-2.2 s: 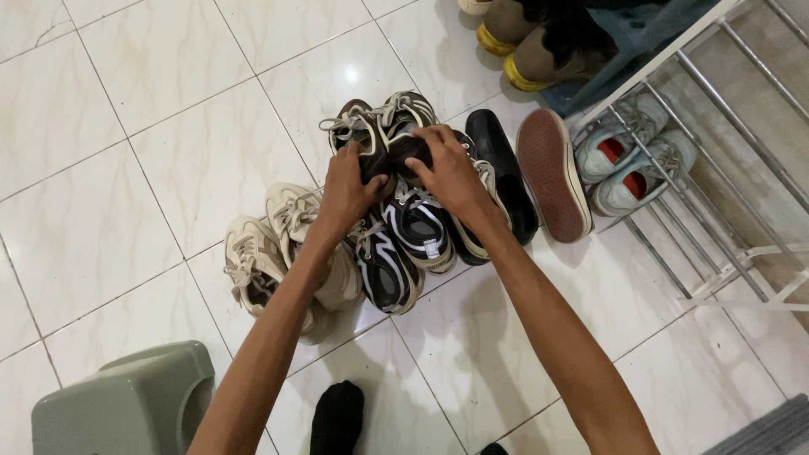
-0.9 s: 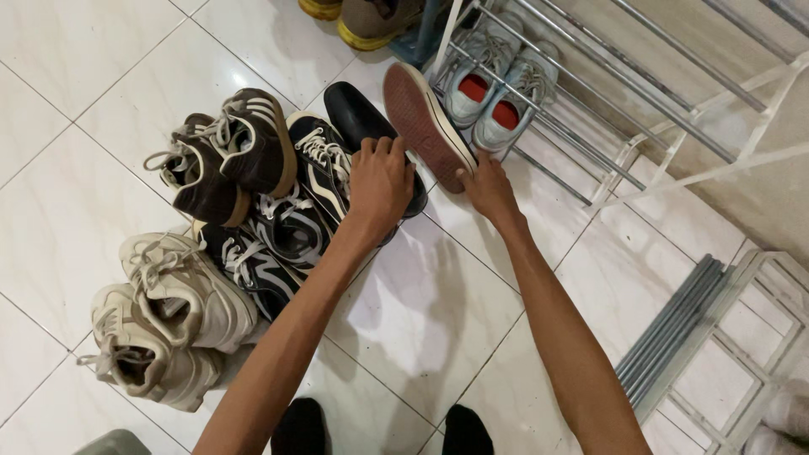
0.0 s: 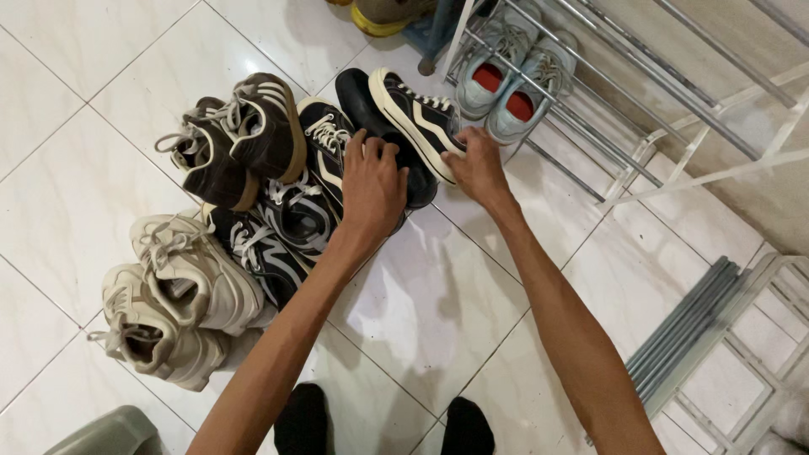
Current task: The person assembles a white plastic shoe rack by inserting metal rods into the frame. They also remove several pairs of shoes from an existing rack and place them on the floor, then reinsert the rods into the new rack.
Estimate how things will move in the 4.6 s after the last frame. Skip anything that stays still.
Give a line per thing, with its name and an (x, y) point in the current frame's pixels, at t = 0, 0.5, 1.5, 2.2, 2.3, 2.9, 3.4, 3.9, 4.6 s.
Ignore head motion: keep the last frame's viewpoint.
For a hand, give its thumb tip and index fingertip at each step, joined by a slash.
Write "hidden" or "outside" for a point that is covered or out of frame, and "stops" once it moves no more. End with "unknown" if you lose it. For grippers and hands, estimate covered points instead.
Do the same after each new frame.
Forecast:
black canvas sneaker with white stripe (right shoe): (420, 124) (387, 120) (388, 129) stops
light blue sneaker (left shoe): (497, 61) (497, 61) (497, 61) (490, 61) (491, 58) (490, 67) (485, 90) (472, 95) (190, 138)
light blue sneaker (right shoe): (532, 88) (532, 88) (532, 88) (531, 88) (532, 85) (537, 92) (529, 118) (520, 133) (289, 113)
left hand: (403, 170)/(393, 146) (394, 184)/(370, 137) (442, 164)/(442, 124) (474, 125)/(477, 88) (473, 123)/(480, 87) (474, 112)/(478, 96) (472, 133)/(490, 107) (462, 145)/(483, 114) (211, 245)/(200, 212)
right hand: (443, 153)/(457, 137) (405, 188)/(404, 179) (474, 154)/(476, 155) (494, 144)/(524, 107) (499, 139)/(524, 107) (514, 134)/(523, 120) (512, 160)/(527, 146) (523, 177)/(537, 162) (315, 235)/(321, 200)

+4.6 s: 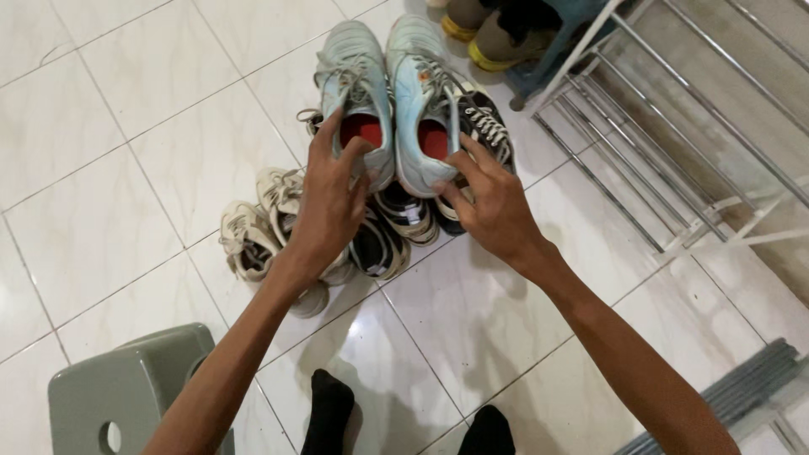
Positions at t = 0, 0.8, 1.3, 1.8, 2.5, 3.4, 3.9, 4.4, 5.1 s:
light blue sneaker (left shoe): (355, 104) (191, 164) (218, 180) (222, 176) (262, 174) stops
light blue sneaker (right shoe): (422, 104) (246, 143) (273, 165) (279, 164) (304, 164) stops
dark brown striped sneaker (left shoe): (329, 133) (329, 133) (329, 133) (329, 133) (330, 125) (388, 137) stops
dark brown striped sneaker (right shoe): (376, 123) (376, 123) (376, 123) (376, 123) (377, 118) (417, 122) stops
white plastic shoe rack: (689, 126) (689, 126) (689, 126) (689, 126) (689, 126) (689, 126) (689, 126) (788, 110) outside
left hand: (363, 176)/(369, 147) (204, 190)/(189, 170) (204, 194)/(192, 177) (217, 184)/(204, 175) (347, 164)/(338, 140) (615, 156)/(626, 121) (670, 135)/(710, 108) (671, 122)/(718, 97) (747, 202)/(761, 205)
right hand: (438, 187)/(449, 162) (242, 174)/(246, 154) (256, 166)/(256, 149) (262, 169)/(258, 143) (369, 139)/(374, 120) (645, 152)/(656, 139) (756, 144)/(780, 123) outside outside

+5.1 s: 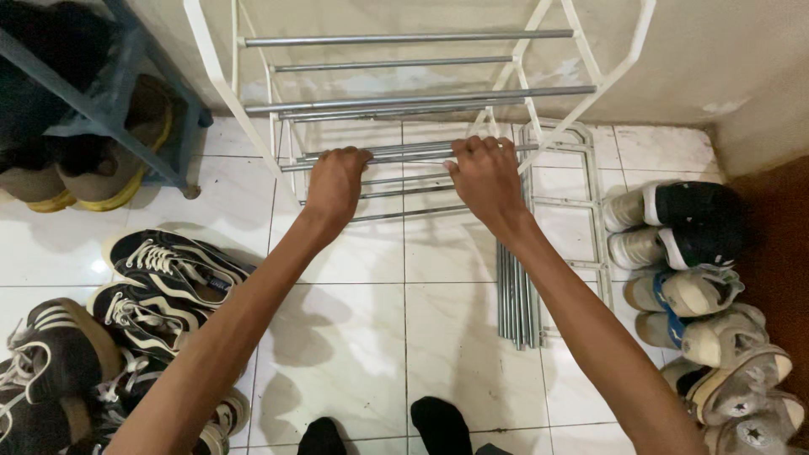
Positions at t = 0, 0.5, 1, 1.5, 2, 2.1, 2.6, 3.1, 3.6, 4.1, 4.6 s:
white plastic shoe rack: (404, 107) (413, 116) (447, 102) (446, 107) (449, 103) (447, 101) (450, 99) (439, 91) (414, 104) (407, 114) (407, 112)
metal rod: (420, 100) (420, 100) (415, 119) (411, 125) (413, 127) (415, 125) (422, 118) (429, 112) (425, 120) (429, 128) (429, 130)
left hand: (357, 169)/(367, 161) (366, 173)/(368, 173) (235, 156)/(233, 146) (242, 141)/(225, 116) (237, 148)/(223, 128) (231, 146)/(223, 127) (252, 140)/(233, 117) (330, 147)/(322, 121) (390, 137)/(408, 115) (407, 134)/(401, 129) (392, 140)/(409, 122)
right hand: (449, 164)/(457, 151) (403, 184)/(412, 177) (269, 145)/(263, 121) (249, 142)/(246, 131) (247, 148)/(248, 143) (246, 146)/(247, 142) (267, 142)/(262, 131) (379, 127)/(382, 111) (415, 126)/(420, 115) (416, 129)/(427, 132) (421, 141)/(433, 127)

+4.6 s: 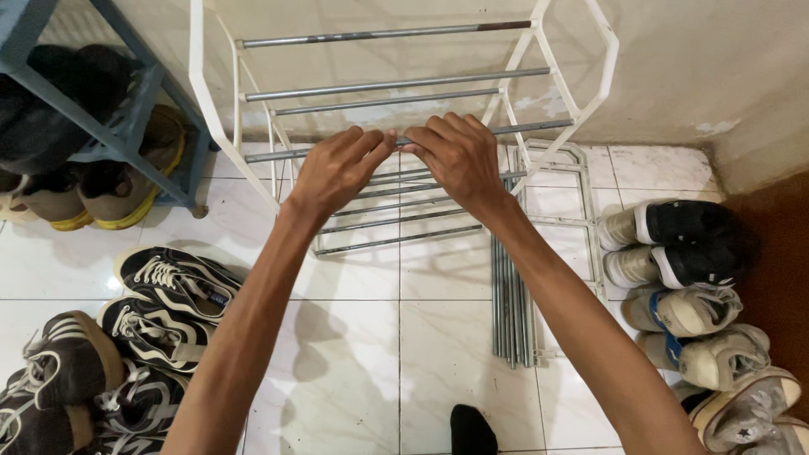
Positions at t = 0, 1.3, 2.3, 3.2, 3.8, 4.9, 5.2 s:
white plastic shoe rack: (398, 124) (371, 127) (374, 125) (386, 133) stops
metal rod: (408, 140) (366, 138) (365, 143) (385, 151) (388, 153) (386, 150) (382, 148)
left hand: (375, 149)/(390, 132) (520, 135)/(541, 119) (546, 128)/(525, 126) (484, 142)/(498, 126) (443, 147)/(458, 132) (453, 149)/(446, 143) (458, 147)/(445, 144)
right hand: (401, 150)/(412, 138) (555, 118)/(577, 109) (546, 139)/(563, 102) (509, 138)/(516, 120) (476, 143)/(476, 132) (462, 145)/(469, 137) (456, 146)/(471, 149)

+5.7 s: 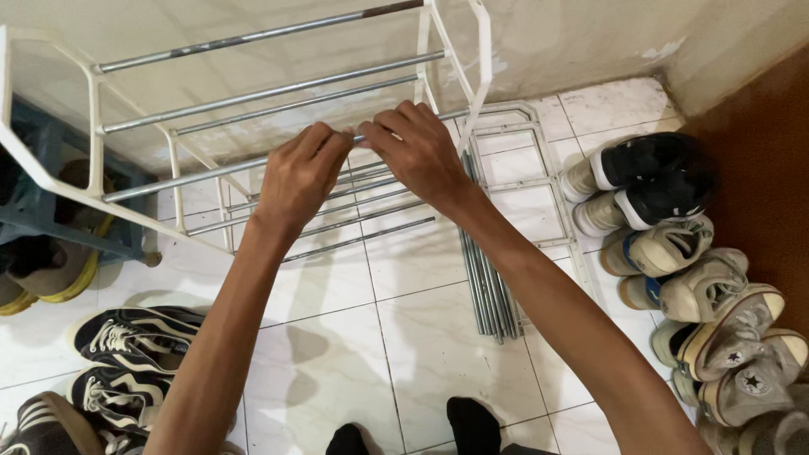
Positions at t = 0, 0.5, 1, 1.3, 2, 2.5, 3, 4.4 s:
left hand: (351, 140)/(345, 140) (362, 145)/(344, 144) (390, 143)/(385, 119) (450, 127)/(449, 107) (459, 114)/(444, 107) (457, 119)/(436, 118) (434, 128)/(455, 101) (454, 121)/(431, 121)
right hand: (362, 142)/(363, 130) (360, 141)/(370, 141) (388, 139)/(401, 124) (474, 104)/(506, 73) (470, 117)/(481, 82) (464, 120)/(475, 82) (467, 115)/(476, 84) (475, 116)/(485, 87)

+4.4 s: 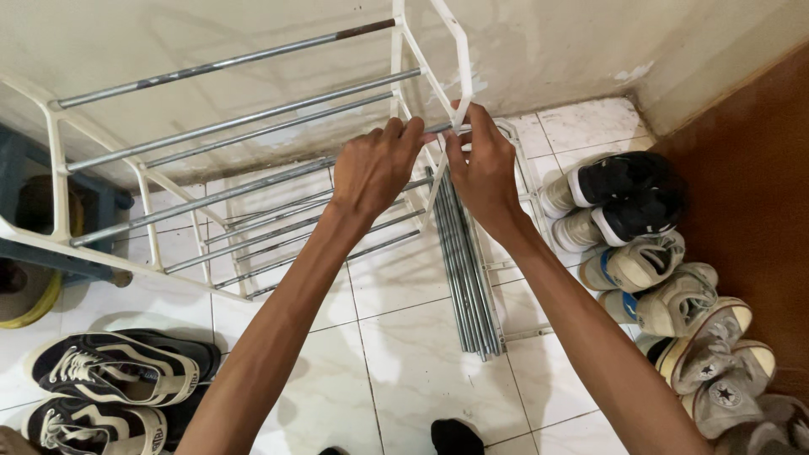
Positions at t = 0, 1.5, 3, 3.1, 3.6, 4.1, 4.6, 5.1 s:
white plastic shoe rack: (263, 162) (262, 163) (272, 164) (274, 162) (265, 156) (261, 168) (238, 180) (239, 192)
metal rod: (265, 182) (262, 188) (288, 182) (291, 180) (286, 176) (279, 181) (277, 188) (267, 209)
left hand: (429, 139)/(407, 138) (441, 132)/(428, 133) (454, 137)/(450, 126) (456, 137)/(446, 128) (394, 150)/(388, 143) (165, 215)/(152, 202) (37, 277)/outside (22, 259)/outside
right hand: (449, 134)/(457, 106) (444, 135)/(451, 108) (454, 132)/(461, 102) (455, 132)/(463, 103) (401, 154)/(404, 135) (199, 212)/(193, 193) (35, 258)/(22, 243) (7, 268)/(29, 250)

